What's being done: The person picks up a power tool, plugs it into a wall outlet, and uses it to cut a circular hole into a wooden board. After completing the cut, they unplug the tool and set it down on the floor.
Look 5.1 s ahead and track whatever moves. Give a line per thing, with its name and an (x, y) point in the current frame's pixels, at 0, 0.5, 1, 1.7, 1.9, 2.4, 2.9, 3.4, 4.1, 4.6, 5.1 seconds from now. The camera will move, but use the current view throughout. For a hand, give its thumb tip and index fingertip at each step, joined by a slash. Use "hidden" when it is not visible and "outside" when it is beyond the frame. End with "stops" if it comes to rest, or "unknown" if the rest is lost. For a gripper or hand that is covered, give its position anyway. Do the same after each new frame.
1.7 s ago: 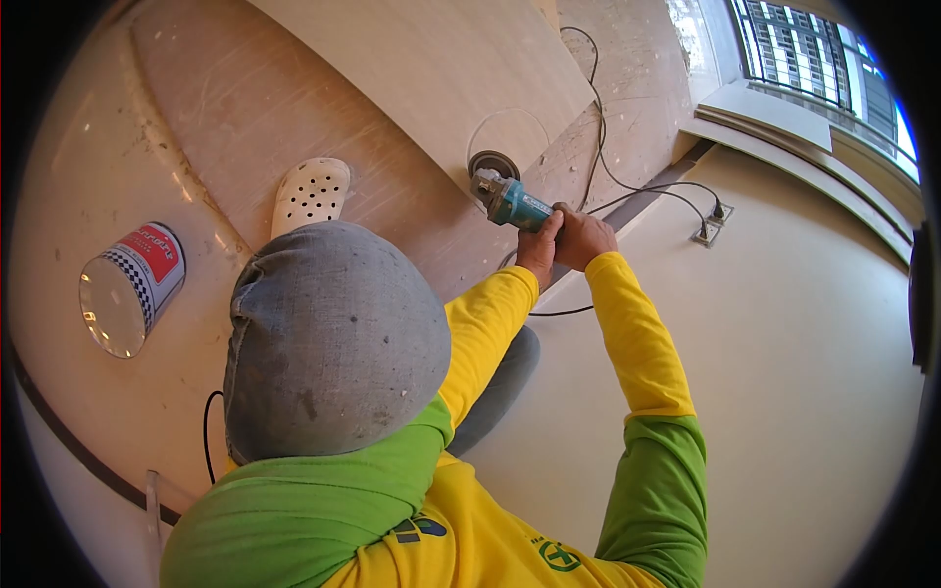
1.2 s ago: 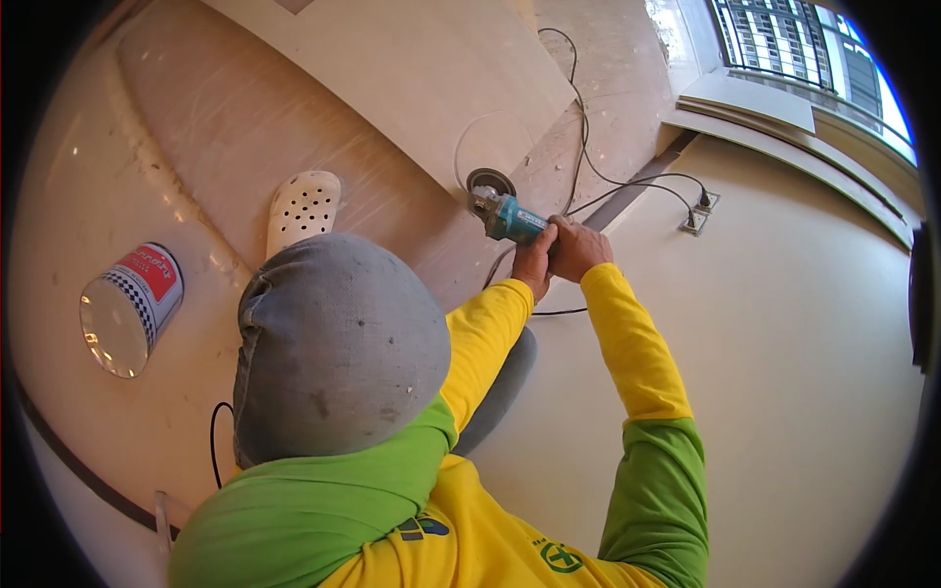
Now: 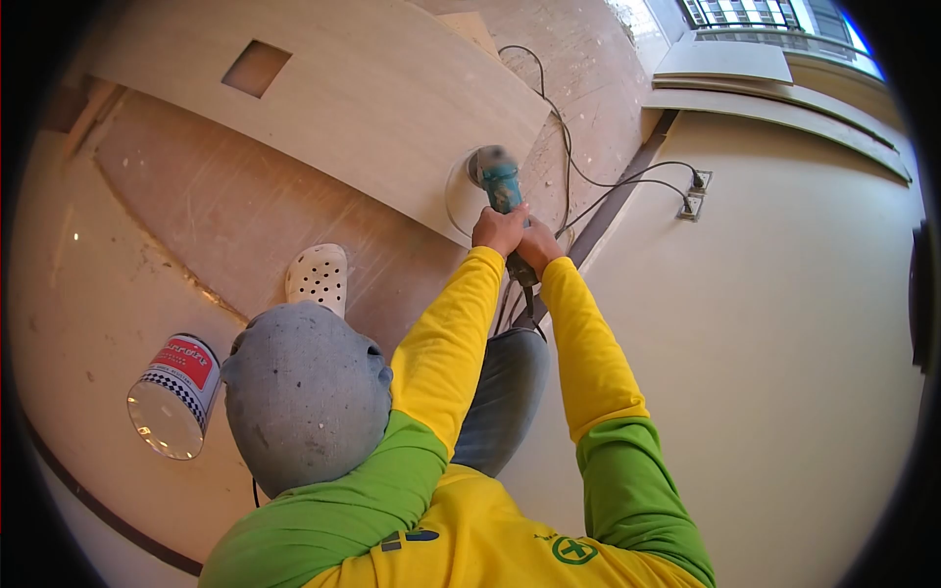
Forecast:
teal corded angle grinder: (501, 188) (524, 190) (639, 236) (713, 289) (746, 250) (653, 93) (538, 155) (517, 166) stops
left hand: (525, 200)/(494, 213) (548, 203)/(513, 210) (544, 247)/(471, 224) (613, 58)/(516, 61) (712, 102)/(630, 86) outside (535, 79)/(506, 81) (524, 164)/(497, 162) stops
right hand: (500, 220)/(507, 221) (516, 218)/(519, 217) (616, 287)/(613, 280) (712, 293)/(689, 300) (756, 226)/(729, 245) (643, 47)/(626, 56) (528, 125)/(515, 151) (510, 149)/(487, 165) (509, 142)/(488, 162) stops

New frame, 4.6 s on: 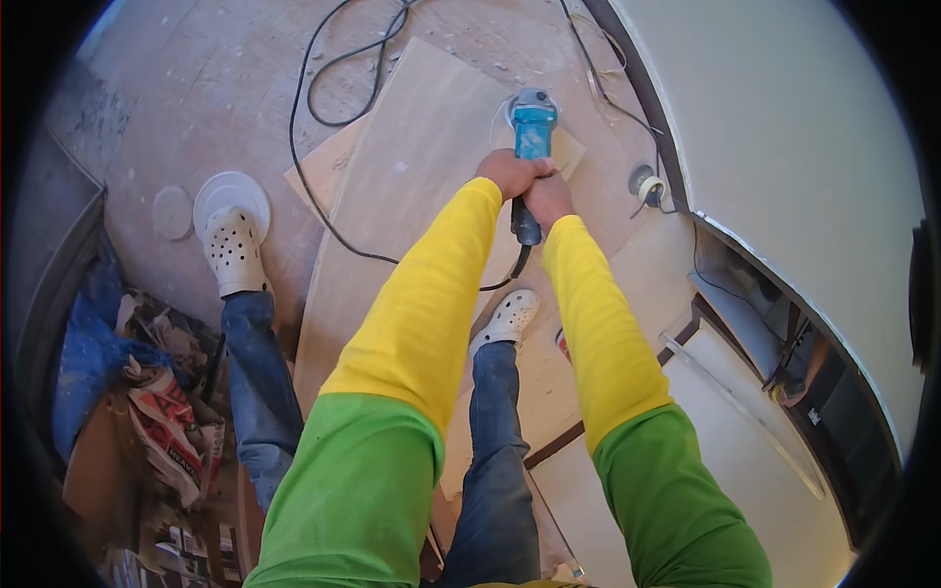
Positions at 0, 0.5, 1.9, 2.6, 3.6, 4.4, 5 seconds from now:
teal corded angle grinder: (532, 143) (531, 144) (532, 161) (532, 161) (527, 161) (525, 164) (524, 169)
right hand: (514, 165)/(519, 170) (514, 164)/(518, 170) (520, 188)/(529, 191) (526, 187)/(539, 185) (528, 186)/(540, 184) (525, 191)/(542, 187) (531, 197)/(543, 195)

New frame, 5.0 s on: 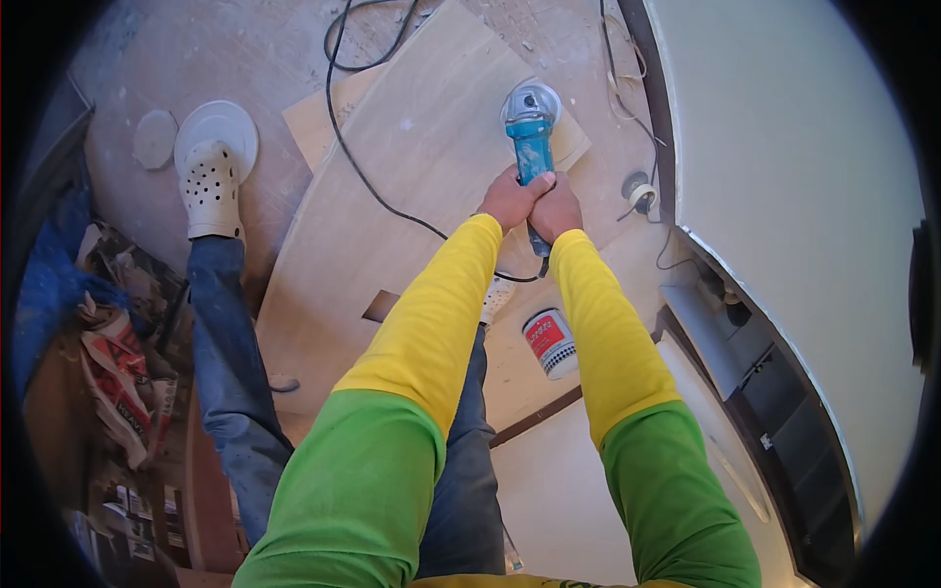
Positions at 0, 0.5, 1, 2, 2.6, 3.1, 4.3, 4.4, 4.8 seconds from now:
teal corded angle grinder: (532, 150) (530, 156) (528, 162) (533, 175) (550, 142) (545, 119) (538, 99) (544, 115) (551, 139)
left hand: (550, 173)/(538, 170) (547, 177)/(538, 174) (547, 183)/(540, 177) (553, 201)/(538, 188) (479, 328)/(450, 269) (454, 246)/(414, 186) (443, 215)/(397, 160) (443, 215)/(396, 157) (453, 239)/(405, 172)
right hand: (535, 178)/(546, 179) (531, 184)/(545, 183) (527, 192)/(548, 186) (528, 207)/(545, 205) (521, 160)/(535, 167) (515, 134)/(532, 143) (507, 113)/(533, 127) (514, 131)/(537, 141) (526, 165)/(545, 166)

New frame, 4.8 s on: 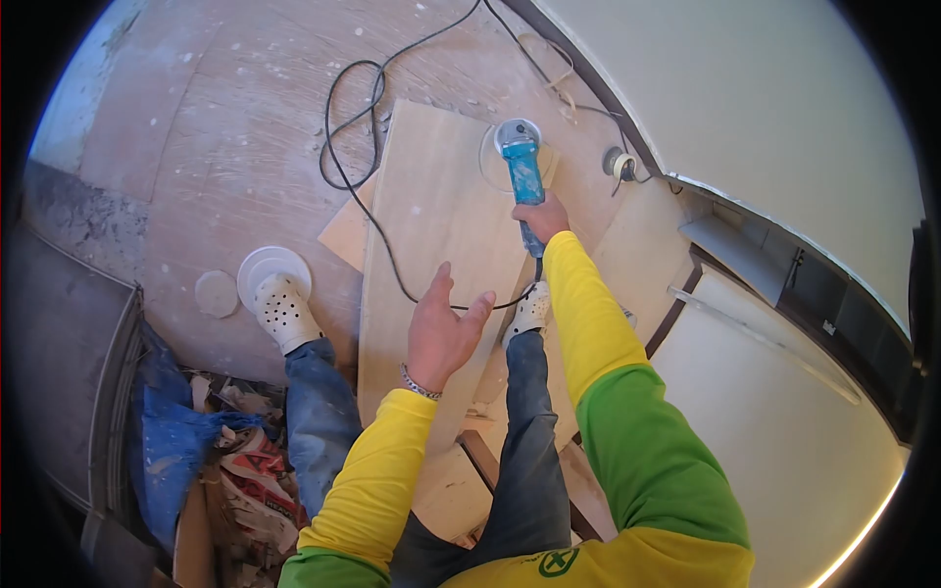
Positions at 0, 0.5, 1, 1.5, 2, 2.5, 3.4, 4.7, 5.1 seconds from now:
teal corded angle grinder: (525, 176) (523, 177) (522, 176) (523, 170) (515, 168) (509, 171) (503, 177) (501, 180) (506, 163)
right hand: (516, 206)/(530, 197) (515, 207)/(531, 195) (517, 208)/(531, 195) (517, 199)/(532, 188) (503, 196)/(522, 186) (496, 199)/(518, 189) (490, 206)/(512, 198) (491, 209)/(514, 197) (491, 188)/(515, 181)

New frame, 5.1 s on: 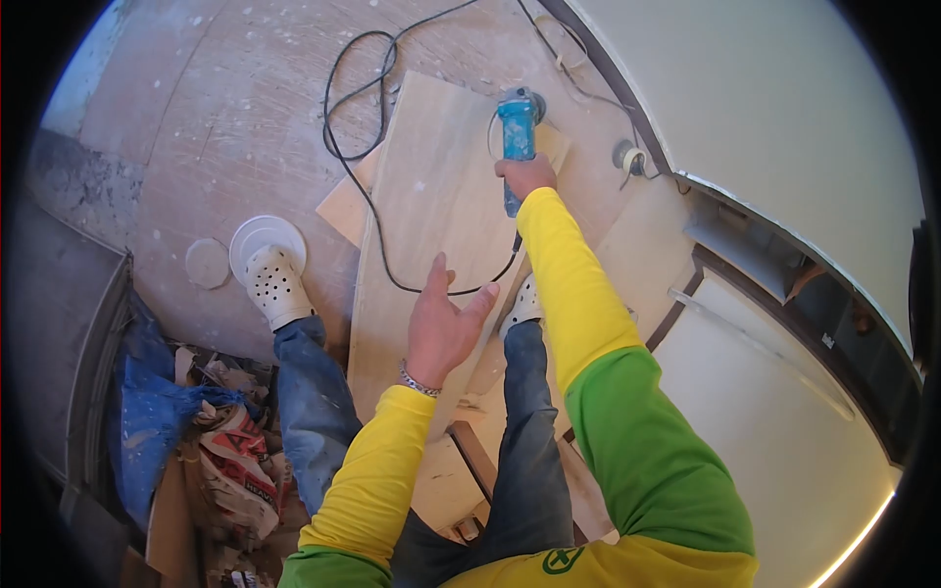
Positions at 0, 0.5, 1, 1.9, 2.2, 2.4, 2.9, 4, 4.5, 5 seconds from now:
teal corded angle grinder: (518, 141) (537, 168) (526, 171) (511, 173) (536, 181) (543, 178) (531, 181) (535, 191) (540, 185) (531, 189)
left hand: (496, 288)/(436, 253) (508, 296)/(452, 263) (504, 303)/(452, 272) (506, 299)/(451, 270) (509, 301)/(452, 271) (510, 303)/(457, 274) (509, 303)/(455, 274) (515, 303)/(458, 277) stops
right hand: (501, 165)/(525, 161) (537, 203)/(550, 186) (525, 204)/(539, 187) (505, 206)/(529, 190) (532, 214)/(547, 196) (549, 215)/(561, 193) (540, 216)/(552, 191) (546, 228)/(557, 200) (555, 221)/(564, 194) (546, 223)/(557, 196)

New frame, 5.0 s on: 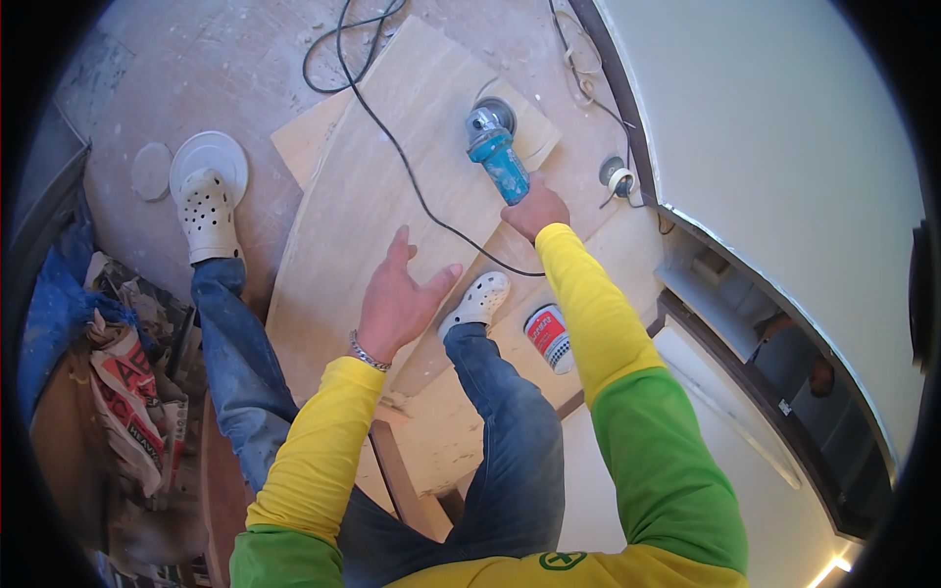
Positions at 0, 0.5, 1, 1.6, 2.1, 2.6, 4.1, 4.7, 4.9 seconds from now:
teal corded angle grinder: (503, 165) (498, 162) (524, 167) (522, 167) (516, 166) (513, 166) (789, 223) (690, 158) (622, 164)
left hand: (455, 269)/(397, 226) (459, 269)/(399, 225) (460, 260)/(395, 210) (457, 272)/(399, 227) (453, 274)/(396, 232) (456, 270)/(396, 227) (603, 241)/(593, 233) (609, 222)/(590, 190) (617, 206)/(590, 178)
right hand: (511, 206)/(531, 181) (508, 205)/(527, 182) (535, 213)/(550, 186) (539, 208)/(552, 181) (533, 206)/(546, 174) (532, 206)/(546, 175) (771, 267)/(774, 239) (680, 196)/(689, 168) (624, 199)/(631, 165)

